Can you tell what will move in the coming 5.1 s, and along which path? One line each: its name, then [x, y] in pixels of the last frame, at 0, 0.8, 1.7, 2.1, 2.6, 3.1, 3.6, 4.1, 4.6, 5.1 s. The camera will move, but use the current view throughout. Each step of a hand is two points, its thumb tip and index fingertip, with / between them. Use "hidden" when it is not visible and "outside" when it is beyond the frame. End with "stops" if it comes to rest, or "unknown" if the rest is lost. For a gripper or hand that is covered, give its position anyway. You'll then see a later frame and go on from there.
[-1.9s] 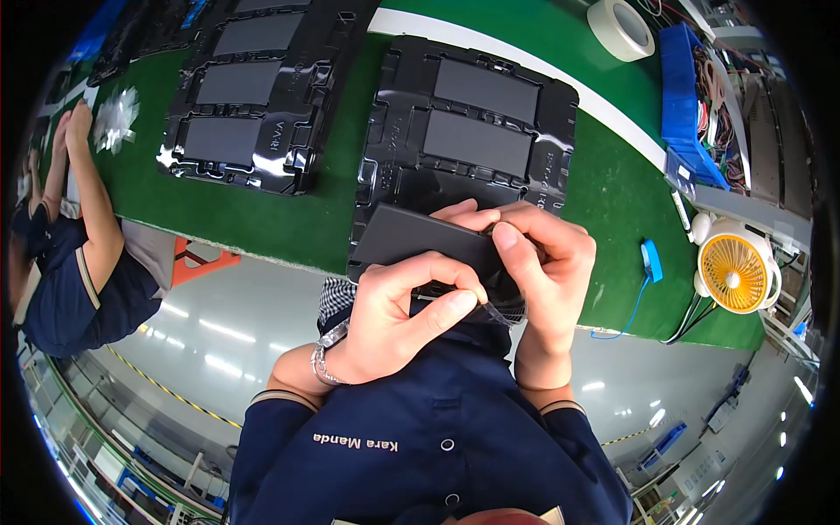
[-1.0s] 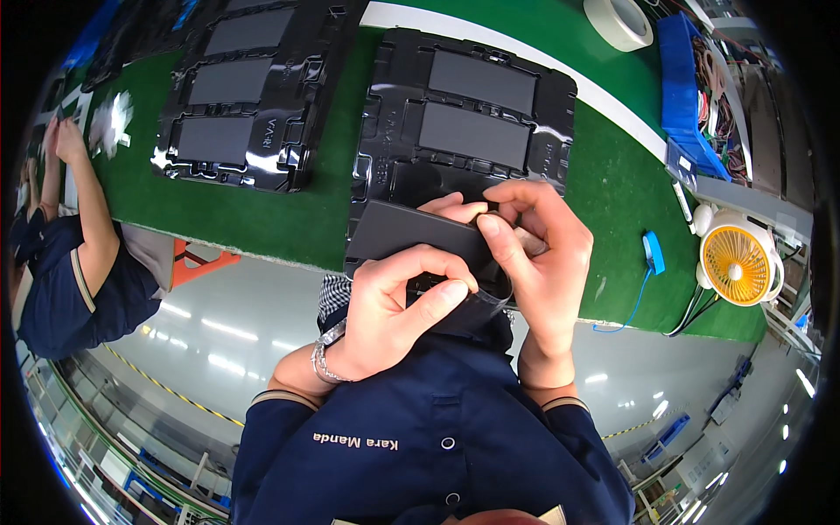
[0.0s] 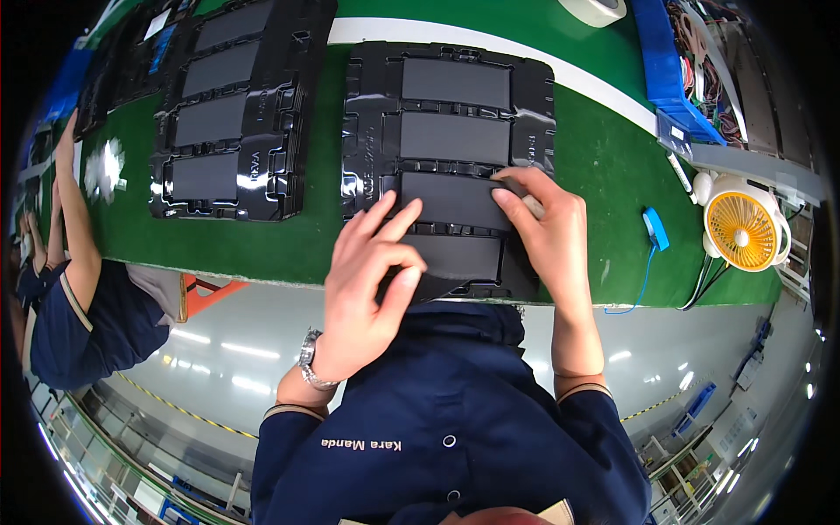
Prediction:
dark rectangular display panel: [454, 138] [454, 138] [454, 138] [454, 138] [454, 138] [454, 138] [464, 137] [458, 130] [430, 210] [425, 222]
clear sheet of black adhesive strips: [423, 283] [427, 279] [423, 265] [417, 268] [422, 266] [419, 243] [416, 218] [413, 191] [446, 295] [455, 299]
left hand: [415, 268]/[411, 266] [420, 254]/[423, 247] [447, 259]/[451, 250] [450, 265]/[451, 252] [450, 262]/[450, 253] [441, 152]/[439, 145] [437, 154]/[435, 147] [435, 178]/[428, 169] [449, 263]/[459, 259] [467, 273]/[467, 263]
right hand: [499, 191]/[507, 175] [461, 250]/[469, 243] [467, 256]/[476, 250] [462, 260]/[470, 248] [466, 259]/[478, 257] [542, 210]/[540, 214] [514, 144]/[514, 147] [509, 162]/[510, 163] [523, 217]/[516, 217] [493, 204]/[485, 202]

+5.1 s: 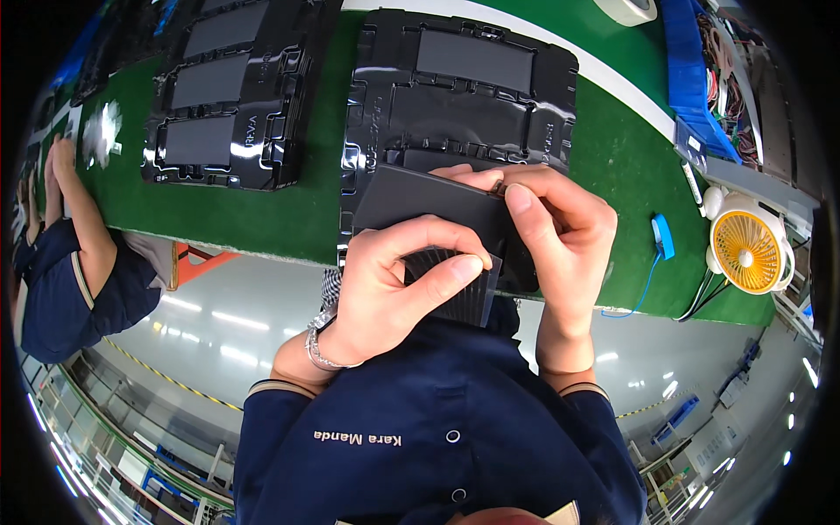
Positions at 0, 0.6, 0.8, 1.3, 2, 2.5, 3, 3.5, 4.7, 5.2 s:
dark rectangular display panel: [430, 203] [431, 209] [432, 209] [429, 210] [472, 120] stops
dark rectangular display panel: [474, 60] [474, 60] [474, 60] [474, 60] [474, 60] [474, 60] [474, 60] [474, 60] [497, 80] [470, 156]
clear sheet of black adhesive strips: [457, 289] [462, 288] [462, 287] [462, 288] [387, 237] [426, 238] [431, 244] [433, 242] [457, 84] [424, 203]
left hand: [472, 262]/[473, 251] [479, 269]/[482, 262] [480, 268]/[480, 263] [478, 271]/[479, 267] [375, 193]/[383, 190] [436, 198]/[435, 192] [456, 207]/[456, 196] [455, 206]/[456, 197] [473, 88]/[468, 76] [453, 194]/[459, 185]
right hand: [507, 191]/[499, 188] [503, 189]/[493, 192] [501, 190]/[491, 193] [495, 193]/[493, 195] [514, 114]/[520, 107] [471, 226]/[480, 224] [477, 204]/[486, 204] [474, 204]/[484, 203] [580, 115]/[583, 124] [534, 172]/[544, 173]

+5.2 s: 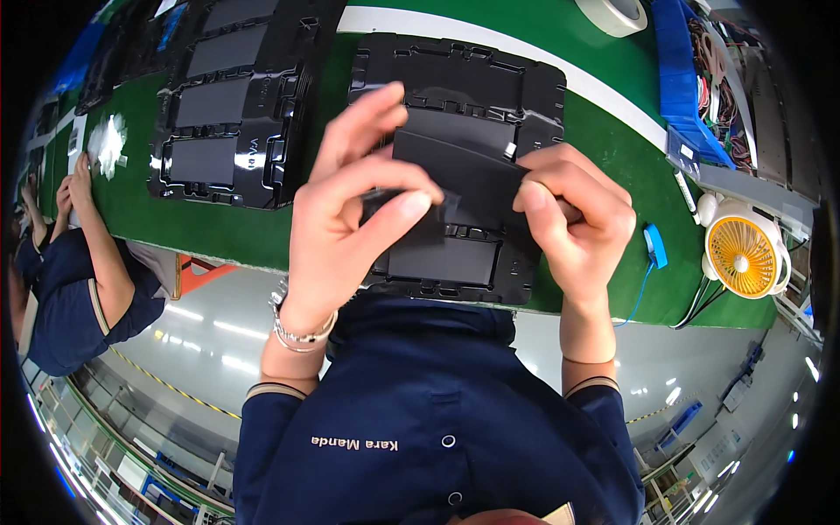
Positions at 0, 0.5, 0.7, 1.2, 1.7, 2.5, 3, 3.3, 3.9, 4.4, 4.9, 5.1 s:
dark rectangular display panel: [456, 194] [456, 194] [456, 194] [456, 194] [456, 194] [456, 194] [456, 194] [456, 194] [456, 194] [456, 194] [261, 103] [215, 108]
dark rectangular display panel: [459, 127] [459, 127] [459, 127] [459, 127] [459, 127] [459, 127] [459, 127] [459, 127] [459, 127] [459, 127] [264, 37] [225, 54]
dark rectangular display panel: [457, 177] [427, 203] [425, 203] [429, 227] [429, 229] [429, 231] [419, 236] [472, 121] [461, 77] [462, 77] outside [237, 8]
black plastic tray: [453, 164] [453, 164] [453, 164] [453, 164] [453, 164] [453, 164] [453, 164] [453, 164] [453, 164] [451, 165] [265, 69] [228, 79]
clear sheet of black adhesive strips: [413, 223] [436, 294] [437, 297] [453, 300] [455, 301] [457, 300] [452, 297] [390, 271] [356, 258] [342, 277] [160, 222] [145, 186]
left hand: [440, 214]/[446, 206] [452, 260]/[453, 259] [445, 273]/[456, 270] [464, 288]/[465, 282] [464, 288]/[462, 282] [466, 291]/[471, 283] [452, 280]/[450, 277] [382, 234]/[389, 231] [373, 221]/[368, 215] [353, 204]/[366, 200] [142, 135]/[157, 118] [139, 119]/[153, 109]
right hand: [517, 191]/[527, 191] [488, 233]/[502, 234] [509, 222]/[508, 218] [498, 209]/[484, 209] [495, 207]/[482, 215] [493, 208]/[478, 211] [474, 209]/[485, 191] [518, 137]/[525, 122] [502, 95]/[514, 74] [505, 99]/[512, 81] [556, 95]/[551, 85] [542, 103]/[540, 94]

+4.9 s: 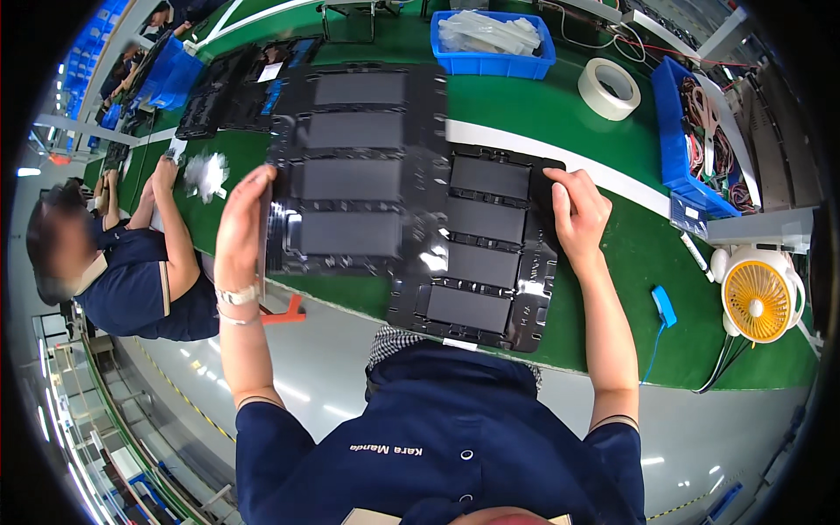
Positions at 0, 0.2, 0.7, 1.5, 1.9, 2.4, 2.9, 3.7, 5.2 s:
dark rectangular display panel: [352, 180] [314, 175] stops
dark rectangular display panel: [354, 131] [323, 134] stops
dark rectangular display panel: [360, 89] [332, 100] [337, 103] [337, 103] hidden hidden hidden hidden hidden
black plastic tray: [354, 155] [324, 155] stops
clear sheet of black adhesive strips: [262, 243] [249, 216] [287, 218] [448, 305] [447, 311] hidden hidden [454, 332] [451, 333]
dark rectangular display panel: [469, 310] [469, 310] [469, 310] [469, 310] [469, 310] [469, 310] [463, 309] [439, 286] [438, 298]
left hand: [261, 177]/[273, 169] [252, 164]/[263, 160] [275, 179]/[277, 176] [462, 286]/[463, 283] [463, 292]/[463, 286] [447, 322]/[447, 317] [450, 326]/[450, 319] [457, 324]/[462, 321] [465, 339]/[466, 334]
right hand: [557, 182]/[552, 174] [547, 189]/[544, 182] [547, 208]/[547, 208] [475, 289]/[482, 290] [474, 293]/[484, 296] [513, 303]/[519, 309] [496, 322]/[506, 323] [504, 286]/[504, 285] [483, 286]/[481, 290]

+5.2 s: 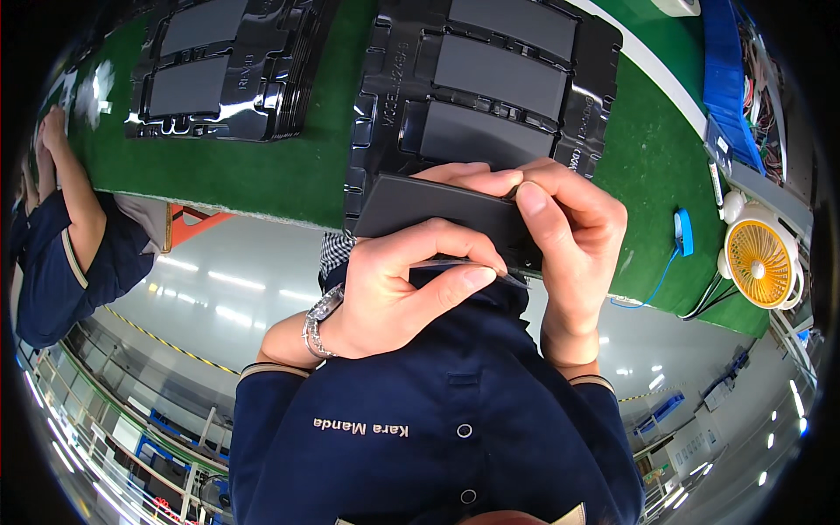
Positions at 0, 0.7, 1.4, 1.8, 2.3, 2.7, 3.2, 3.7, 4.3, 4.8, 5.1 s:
clear sheet of black adhesive strips: [459, 266] [418, 234] [433, 229] [434, 231] [439, 230] [439, 203] [444, 201] [449, 200] [491, 273] [486, 278] [485, 282]
dark rectangular display panel: [440, 210] [494, 193] [494, 206] stops
dark rectangular display panel: [486, 139] [486, 139] [486, 139] [486, 139] [486, 139] [486, 139] [508, 146] [496, 131] [456, 175] [450, 187] [454, 189]
left hand: [486, 279]/[483, 266] [397, 203]/[401, 188] [461, 232]/[457, 216] [474, 240]/[467, 226] [482, 241]/[475, 226] [464, 186]/[464, 180] [469, 161]/[470, 154] [456, 182]/[453, 170] [490, 248]/[499, 242] [497, 262]/[497, 257] [493, 268]/[496, 267]
right hand: [517, 190]/[509, 195] [545, 214]/[552, 197] [494, 257]/[508, 249] [490, 235]/[504, 235] [492, 236]/[506, 235] [526, 221]/[538, 231] [562, 158]/[566, 162] [537, 169]/[542, 172] [571, 173]/[562, 169] [535, 176]/[525, 173] [536, 178]/[527, 178]

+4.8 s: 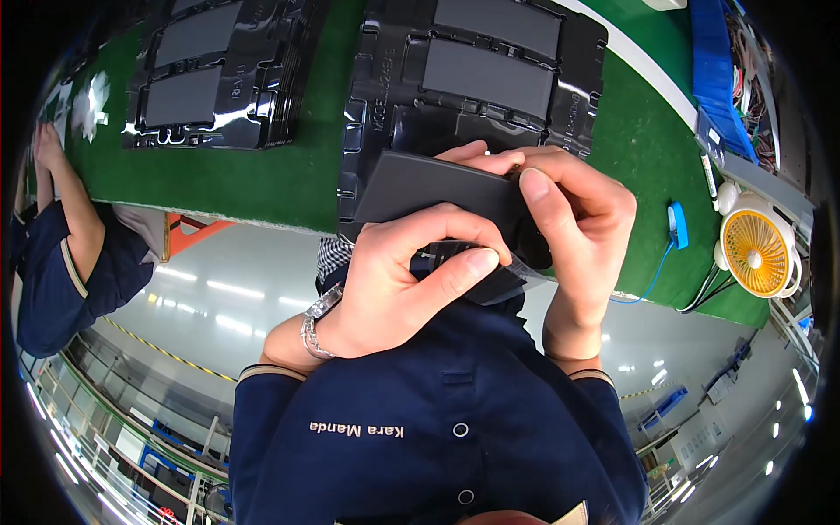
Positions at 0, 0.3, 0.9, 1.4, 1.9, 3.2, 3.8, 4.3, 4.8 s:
clear sheet of black adhesive strips: [478, 276] [477, 280] [478, 283] [478, 283] [441, 254] [440, 223] [479, 117] [492, 125] [497, 258]
dark rectangular display panel: [440, 188] [443, 190] [444, 191] [442, 192] [461, 174] [487, 149] [487, 149] [487, 149] hidden
dark rectangular display panel: [487, 77] [487, 77] [487, 77] [487, 77] [487, 77] [487, 77] [487, 77] [503, 102] [455, 154]
left hand: [487, 260]/[488, 255] [485, 265]/[488, 264] [488, 267]/[487, 265] [488, 268]/[487, 265] [448, 226]/[453, 220] [470, 204]/[470, 192] [469, 91]/[473, 80] [474, 115]/[477, 104] [486, 231]/[494, 224]
right hand: [523, 173]/[513, 171] [523, 176]/[515, 176] [521, 178]/[516, 177] [519, 175]/[516, 178] [523, 178]/[535, 157] [488, 203]/[502, 208] [592, 155]/[593, 167] [532, 118]/[541, 118] [533, 200]/[536, 195]

